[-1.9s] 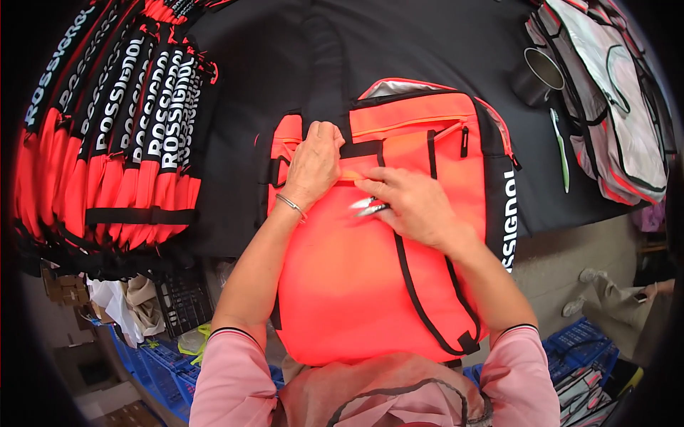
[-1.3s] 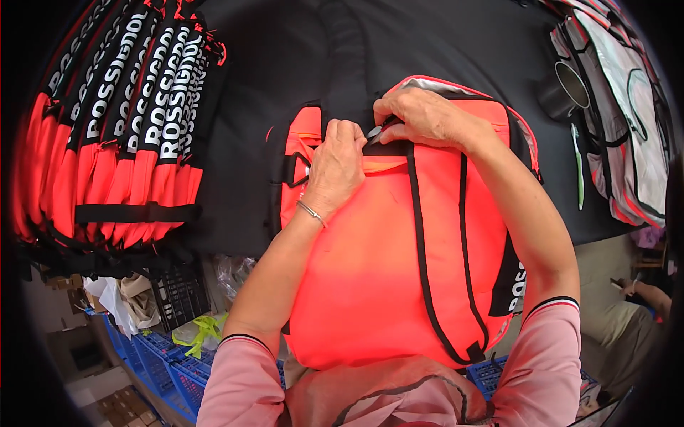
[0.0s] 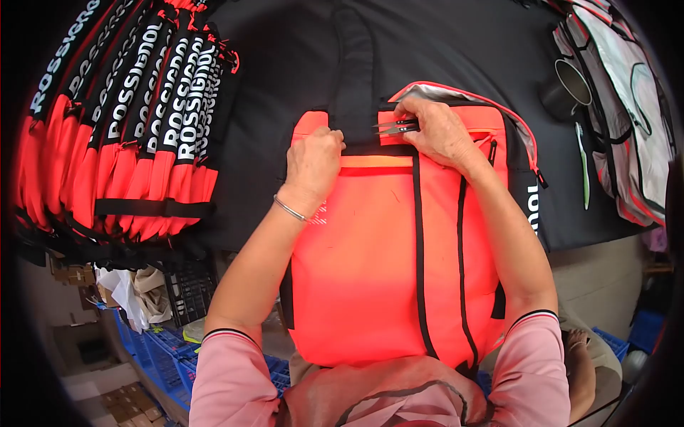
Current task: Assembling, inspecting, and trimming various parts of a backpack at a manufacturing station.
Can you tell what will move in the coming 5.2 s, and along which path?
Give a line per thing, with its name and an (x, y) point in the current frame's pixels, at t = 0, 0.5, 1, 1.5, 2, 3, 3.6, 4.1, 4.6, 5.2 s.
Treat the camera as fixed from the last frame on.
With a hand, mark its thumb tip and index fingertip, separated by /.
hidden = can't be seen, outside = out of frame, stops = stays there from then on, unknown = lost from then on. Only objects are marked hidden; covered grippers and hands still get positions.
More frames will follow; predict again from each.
neon orange-red Rossignol backpack: (401, 230) (401, 229) (395, 227) (396, 228) (397, 228) (400, 229) (394, 228) (409, 234) (393, 230) (381, 231)
thread snips with orange cord: (398, 127) (389, 124) (340, 138) (343, 142) (341, 144) (387, 95) (348, 89) (369, 99) (361, 109) (352, 125)
left hand: (340, 143)/(335, 138) (326, 144)/(323, 142) (325, 142)/(323, 142) (326, 142)/(322, 142) (326, 142)/(322, 142) (325, 131)/(311, 118) (311, 114)/(295, 114) (327, 136)/(310, 129) (329, 140)/(326, 131) (333, 138)/(328, 139)
right hand: (406, 131)/(401, 113) (388, 131)/(392, 113) (346, 144)/(350, 127) (349, 147)/(354, 132) (344, 146)/(348, 133) (376, 98)/(384, 99) (347, 97)/(357, 95) (360, 103)/(366, 101) (353, 118)/(359, 103) (356, 132)/(362, 118)

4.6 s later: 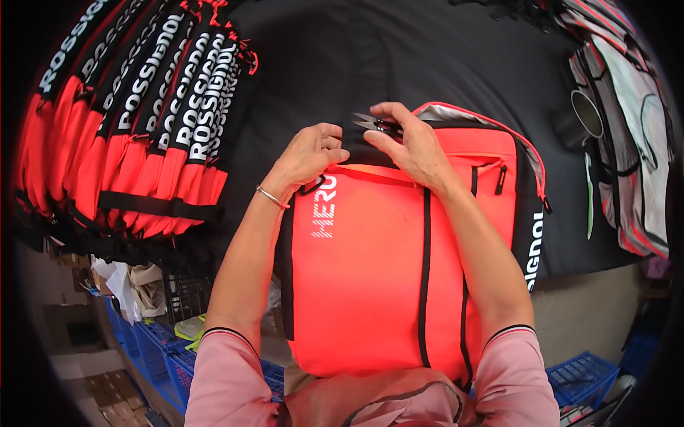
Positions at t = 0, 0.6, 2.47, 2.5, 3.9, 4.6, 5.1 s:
neon orange-red Rossignol backpack: (401, 248) (391, 249) (391, 250) (391, 250) (399, 284) (405, 279) (403, 272)
thread snips with orange cord: (379, 125) (369, 140) (361, 145) (360, 144) (481, 225) (429, 307) (412, 327)
left hand: (344, 152)/(341, 143) (349, 151)/(344, 152) (347, 150)/(346, 150) (346, 150)/(347, 149) (413, 272)/(425, 228) (382, 320)/(381, 305) (382, 315)/(384, 304)
right hand: (371, 133)/(378, 118) (373, 147)/(380, 134) (368, 148)/(378, 138) (368, 147)/(379, 138) (449, 215)/(454, 208) (419, 296)/(410, 289) (407, 330)/(418, 324)

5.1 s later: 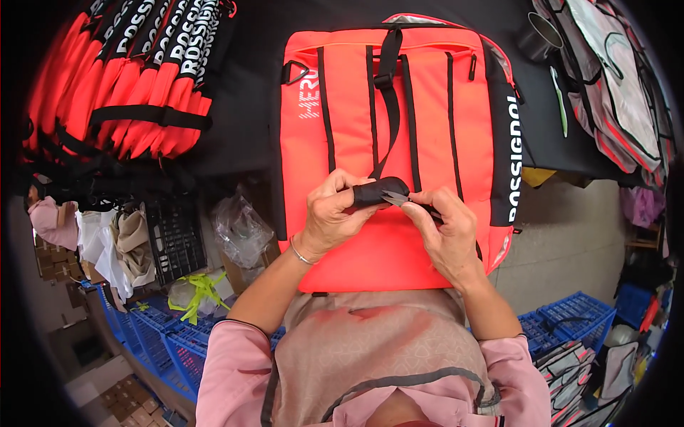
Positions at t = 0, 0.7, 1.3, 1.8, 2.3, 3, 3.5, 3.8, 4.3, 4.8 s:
neon orange-red Rossignol backpack: (393, 155) (394, 156) (389, 177) (394, 175) (393, 177) (391, 182) stops
thread snips with orange cord: (411, 204) (408, 201) (478, 212) (414, 269) (414, 230) (411, 229) (408, 230) (407, 239) (384, 243) (383, 241)
left hand: (379, 204)/(379, 187) (380, 205)/(379, 188) (326, 256)/(339, 237) (359, 247)/(360, 235) (362, 252)/(362, 230) (360, 247)/(351, 237) (363, 253)/(355, 250) (362, 253)/(356, 247) stops
right hand: (407, 207)/(417, 201) (406, 203)/(416, 197) (455, 211)/(467, 189) (411, 274)/(406, 260) (396, 233)/(407, 234) (394, 231)/(409, 236) (393, 238)/(403, 236) (394, 244)/(413, 211) (389, 253)/(399, 244) (388, 249)/(399, 242)

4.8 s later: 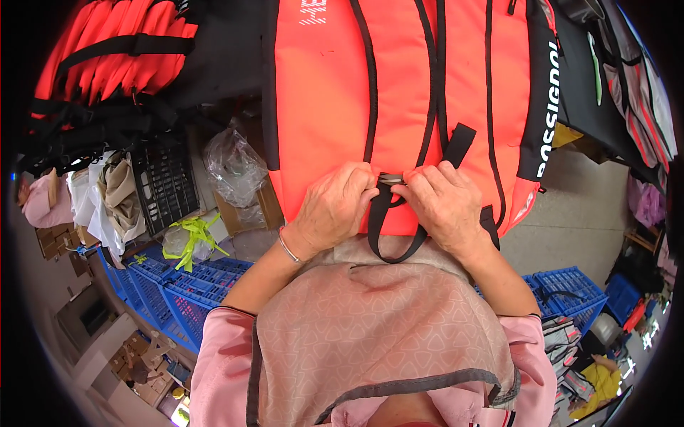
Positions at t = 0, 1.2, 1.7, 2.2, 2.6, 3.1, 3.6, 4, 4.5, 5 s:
neon orange-red Rossignol backpack: (406, 115) (413, 80) (421, 78) (410, 74) (410, 86) (411, 85) (410, 83) (407, 88) (432, 90) (423, 109)
thread snips with orange cord: (395, 179) (460, 183) (464, 99) (435, 182) (438, 17) outside outside (348, 12) (441, 16) (462, 7)
left hand: (370, 191)/(367, 183) (388, 169)/(417, 155) (419, 136)/(416, 128) outside (407, 49)/(381, 2) (281, 61)/(269, 50) (334, 71)/(314, 55) (338, 78)/(310, 71) (364, 120)/(351, 97) (361, 216)/(334, 131)
right hand: (400, 190)/(414, 182) (428, 183)/(437, 171) (439, 109)/(438, 112) (406, 194)/(409, 189) (398, 23)/(402, 26) outside outside (320, 14)/(356, 23) (398, 13)/(383, 6) (437, 6)/outside

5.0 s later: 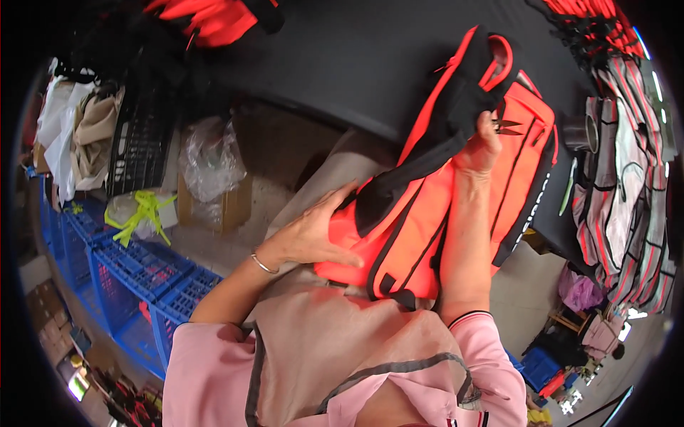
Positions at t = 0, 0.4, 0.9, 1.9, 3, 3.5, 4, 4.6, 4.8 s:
neon orange-red Rossignol backpack: (433, 187) (434, 193) (439, 197) (459, 208) (460, 189) (458, 182) (453, 172) (444, 165) (441, 169)
thread snips with orange cord: (502, 127) (512, 128) (512, 118) (531, 175) (520, 176) (519, 169) (462, 114) (415, 106) (414, 111)
left hand: (363, 261)/(354, 177) (373, 253)/(364, 195) (373, 241)/(367, 188) (380, 246)/(382, 211) (376, 251)/(370, 207) (374, 240)/(364, 189) (409, 120)/(412, 88) (368, 100)/(375, 99) (368, 100)/(377, 101)
right hand: (485, 118)/(476, 90) (499, 115)/(488, 94) (492, 99)/(500, 117) (517, 160)/(510, 155) (506, 160)/(498, 170) (499, 151)/(495, 165) (429, 103)/(443, 101) (398, 115)/(424, 88) (395, 120)/(419, 91)

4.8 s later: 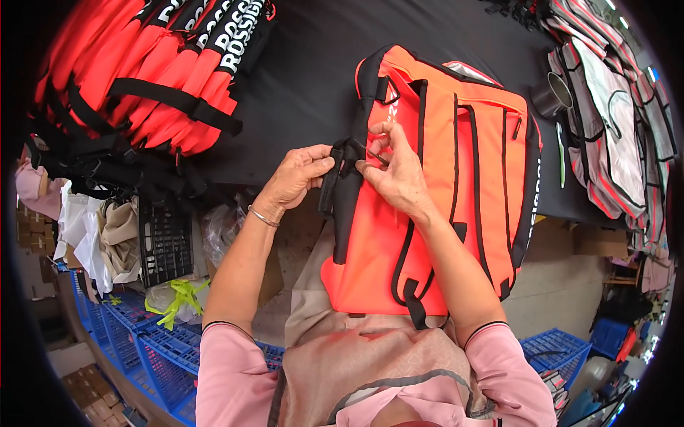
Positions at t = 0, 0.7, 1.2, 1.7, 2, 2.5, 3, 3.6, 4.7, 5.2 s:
neon orange-red Rossignol backpack: (427, 192) (418, 181) (423, 183) (428, 176) (425, 174) (409, 173) (409, 168) (409, 163) (391, 168) (426, 138)
thread snips with orange cord: (373, 154) (327, 146) (328, 148) (558, 186) (515, 209) (516, 197) (541, 137) stops
green and white toothbrush: (561, 156) (561, 156) (561, 156) (561, 156) (561, 156) (561, 156) (561, 156) (582, 134) (575, 100) (587, 121)
left hand: (334, 158)/(344, 156) (290, 211)/(292, 194) (301, 198)/(309, 196) (262, 165)/(259, 156) (307, 164)/(289, 123) (290, 184)/(266, 140) (288, 185)/(264, 145) (295, 184)/(268, 143) (290, 262)/(264, 231) (251, 136)/(240, 99)
right hand: (363, 167)/(375, 133) (318, 160)/(334, 133) (318, 159)/(339, 131) (533, 171)/(528, 175) (499, 200)/(504, 198) (498, 188)/(498, 180) (533, 138)/(542, 132) (578, 155)/(580, 153) (580, 113)/(579, 112) (591, 136)/(591, 135)

